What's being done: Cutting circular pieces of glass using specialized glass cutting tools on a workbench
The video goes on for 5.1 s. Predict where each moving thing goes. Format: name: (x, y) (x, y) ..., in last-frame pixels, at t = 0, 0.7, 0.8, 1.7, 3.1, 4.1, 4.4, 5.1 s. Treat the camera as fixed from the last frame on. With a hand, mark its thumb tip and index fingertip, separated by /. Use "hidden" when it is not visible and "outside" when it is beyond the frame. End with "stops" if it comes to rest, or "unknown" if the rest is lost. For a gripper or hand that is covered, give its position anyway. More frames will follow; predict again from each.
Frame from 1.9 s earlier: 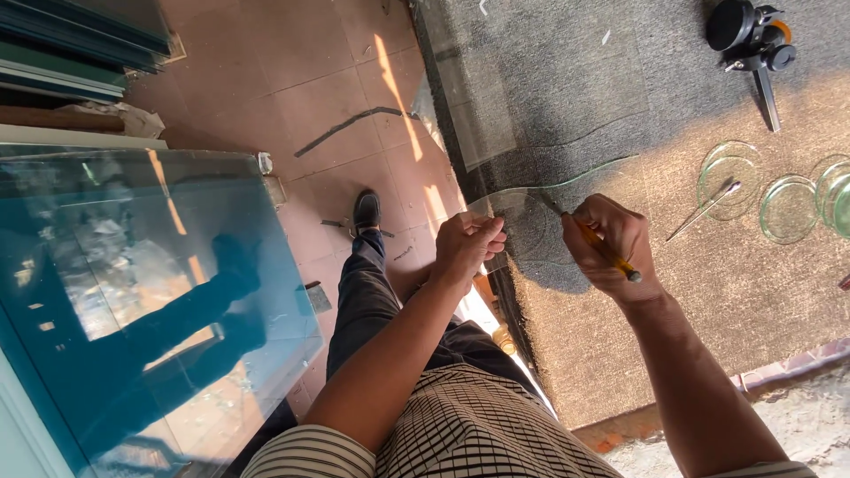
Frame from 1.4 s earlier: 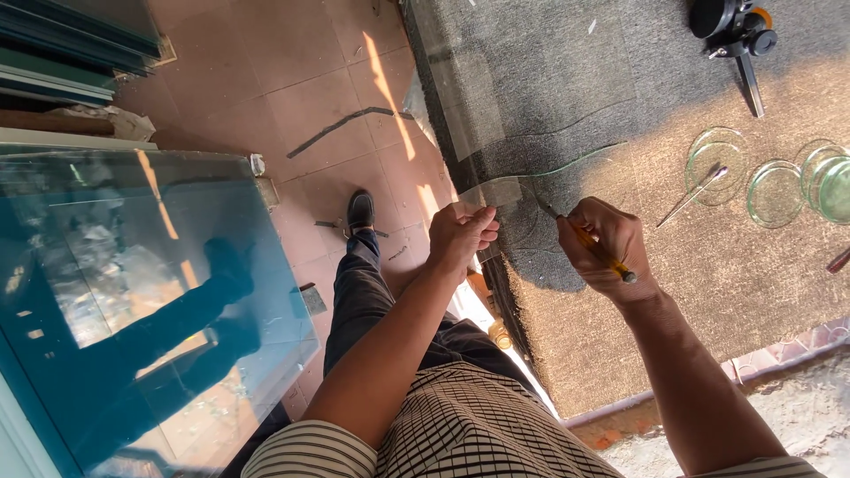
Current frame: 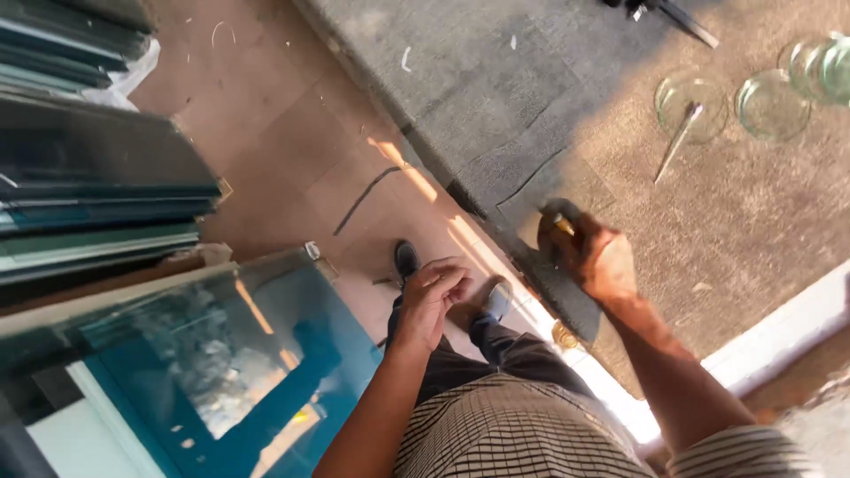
yellow-handled glass cutter: (563, 224) (566, 210) (591, 201) (651, 402) (600, 387) (684, 340) (686, 337) (707, 433)
clear glass piece with circle: (452, 272) (442, 253) (456, 256) (633, 290) (615, 294) (630, 290) (628, 289) (639, 302)
clear glass piece with circle: (564, 202) (573, 193) (585, 176) (589, 164) stops
left hand: (463, 269)/(461, 261) (455, 254)/(447, 246) (469, 259)/(460, 247) (597, 268)/(578, 259) (584, 272)/(575, 259) (610, 285)/(597, 257) (609, 286)/(595, 258) (617, 294)/(605, 269)
right hand: (540, 233)/(560, 230) (554, 227)/(575, 225) (571, 209)/(598, 216) (647, 359)/(644, 364) (603, 362)/(607, 368) (676, 309)/(679, 322) (680, 308)/(679, 318) (680, 392)/(686, 393)

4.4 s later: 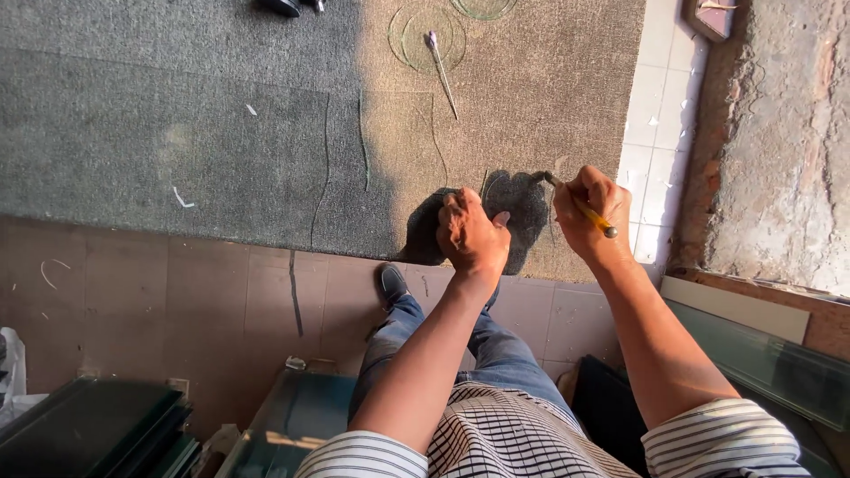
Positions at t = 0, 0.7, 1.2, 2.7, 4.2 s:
yellow-handled glass cutter: (584, 208) (654, 269) (765, 334) (741, 247) (657, 291)
clear glass piece with circle: (518, 207) (535, 210) (609, 231) (658, 252) (535, 183)
left hand: (505, 215)/(476, 205) (516, 216)/(490, 206) (611, 215)/(602, 210) (657, 242)/(639, 238) (540, 215)/(533, 244)
right hand: (562, 190)/(568, 199) (612, 257)/(618, 250) (772, 348)/(743, 316) (789, 255)/(749, 244) (658, 263)/(645, 252)

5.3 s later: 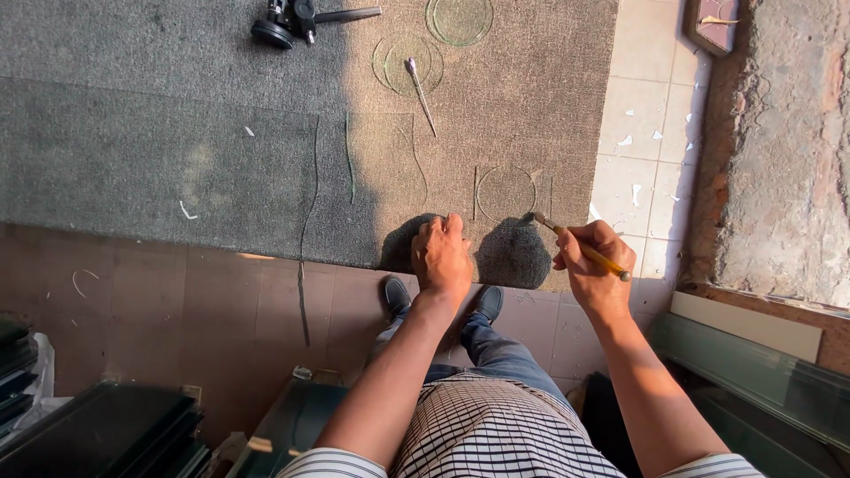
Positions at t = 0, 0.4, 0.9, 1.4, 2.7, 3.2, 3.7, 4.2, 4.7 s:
yellow-handled glass cutter: (586, 250) (566, 252) (566, 271) (623, 291) (699, 275) (709, 265) (684, 293) (706, 293) (613, 288)
clear glass piece with circle: (510, 195) (509, 196) (520, 200) (561, 240) (592, 253) (610, 275) (604, 249) (596, 229) (447, 127)
left hand: (466, 242)/(458, 229) (482, 214)/(470, 203) (508, 197)/(476, 192) (579, 218)/(564, 213) (609, 237)/(596, 218) (628, 262)/(620, 257) (630, 225)/(621, 219) (613, 207)/(604, 203) (444, 117)/(434, 113)
right hand: (561, 232)/(566, 239) (550, 236)/(557, 242) (544, 266)/(548, 261) (630, 309)/(616, 308) (704, 286)/(684, 290) (682, 267)/(675, 283) (693, 302)/(682, 314) (710, 307)/(687, 313) (613, 303)/(609, 306)

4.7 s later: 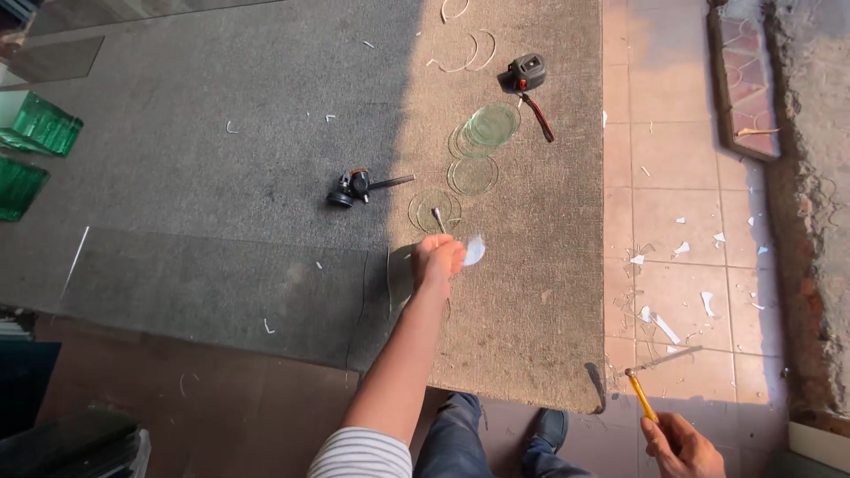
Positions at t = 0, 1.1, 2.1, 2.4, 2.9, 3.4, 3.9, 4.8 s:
yellow-handled glass cutter: (645, 404) (538, 366) (570, 416) (534, 389) (530, 391) (503, 384) (503, 385) (506, 326)
clear glass piece with circle: (465, 250) (474, 178) stops
clear glass piece with circle: (414, 279) (421, 303) (477, 333) stops
left hand: (460, 243)/(453, 240) (414, 290)/(397, 264) (441, 316)/(420, 312) (437, 315)/(419, 315) stops
right hand: (647, 421)/(646, 424) (519, 364)/(513, 378) (540, 394)/(541, 393) (507, 366)/(511, 371) (508, 359)/(506, 372) (488, 359)/(488, 361) (496, 363)/(496, 371) (490, 308)/(493, 314)

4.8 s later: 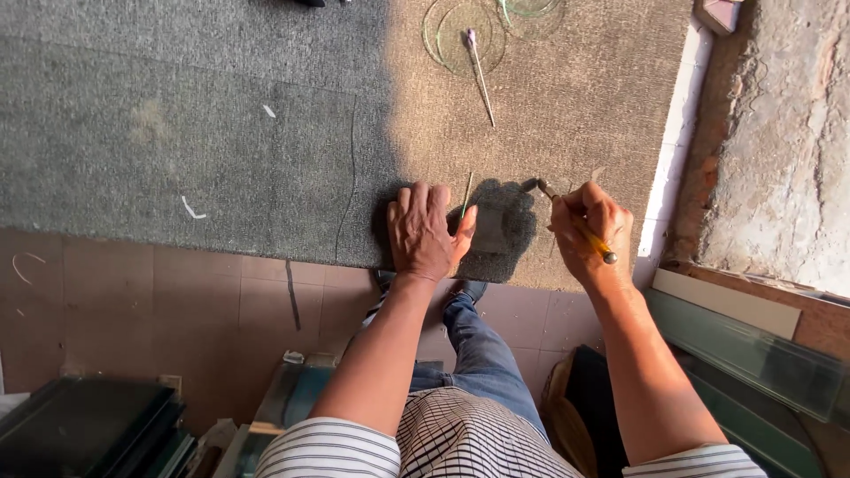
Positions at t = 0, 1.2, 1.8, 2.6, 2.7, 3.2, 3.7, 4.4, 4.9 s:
yellow-handled glass cutter: (580, 226) (668, 329) (755, 360) (756, 336) (755, 326) (761, 306) (775, 315) (658, 349) (639, 286)
clear glass piece with circle: (510, 219) (510, 220) (591, 261) (667, 289) (669, 293) (678, 303) (676, 282) (521, 202) (531, 206)
left hand: (476, 208)/(446, 206) (500, 220)/(451, 201) (594, 237)/(589, 236) (680, 266)/(662, 262) (683, 274)/(664, 268) (685, 286)/(667, 280) (679, 259)/(666, 252) (533, 212)/(518, 200) (468, 227)/(454, 212)
right hand: (558, 203)/(563, 210) (645, 326)/(626, 334) (790, 353)/(735, 338) (788, 335)/(762, 327) (782, 328)/(755, 316) (799, 313)/(764, 297) (801, 327)/(778, 310) (663, 320)/(663, 299) (609, 282)/(607, 267)

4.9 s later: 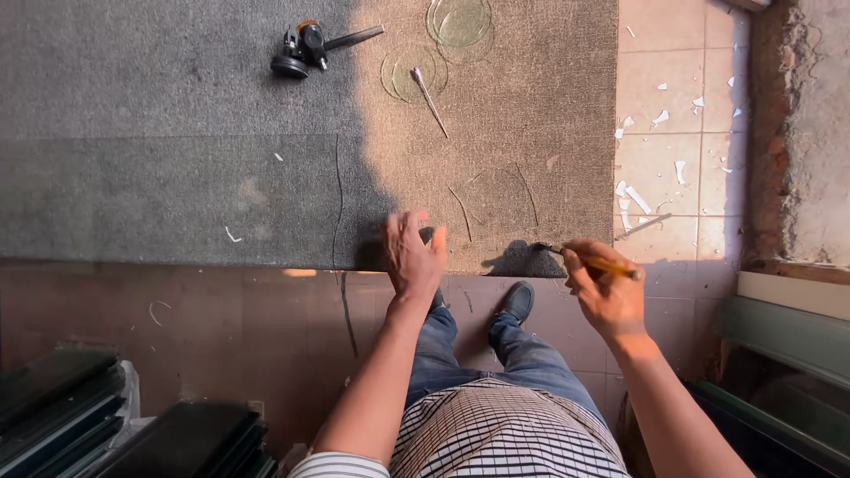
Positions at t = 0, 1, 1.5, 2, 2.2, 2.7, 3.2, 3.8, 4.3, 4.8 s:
yellow-handled glass cutter: (594, 262) (548, 261) (594, 288) (693, 314) (705, 307) (721, 288) (743, 280) (770, 276) (753, 319) (633, 263)
clear glass piece with circle: (494, 203) (494, 203) (504, 200) (504, 226) (512, 238) (603, 243) (622, 244) (661, 231) (591, 195) (461, 43)
left hand: (439, 229)/(425, 218) (439, 220)/(416, 205) (500, 209)/(470, 170) (496, 223)/(486, 212) (528, 223)/(521, 218) (618, 226)/(604, 222) (630, 228)/(616, 224) (656, 216)/(639, 208) (590, 191)/(577, 183) (446, 56)/(438, 44)
right hand: (562, 261)/(562, 248) (533, 240)/(538, 249) (556, 286)/(559, 286) (692, 323)/(677, 297) (727, 296)/(688, 297) (756, 279)/(724, 277) (776, 276)/(745, 270) (809, 270)/(777, 266) (795, 306)/(765, 319) (621, 278)/(612, 273)

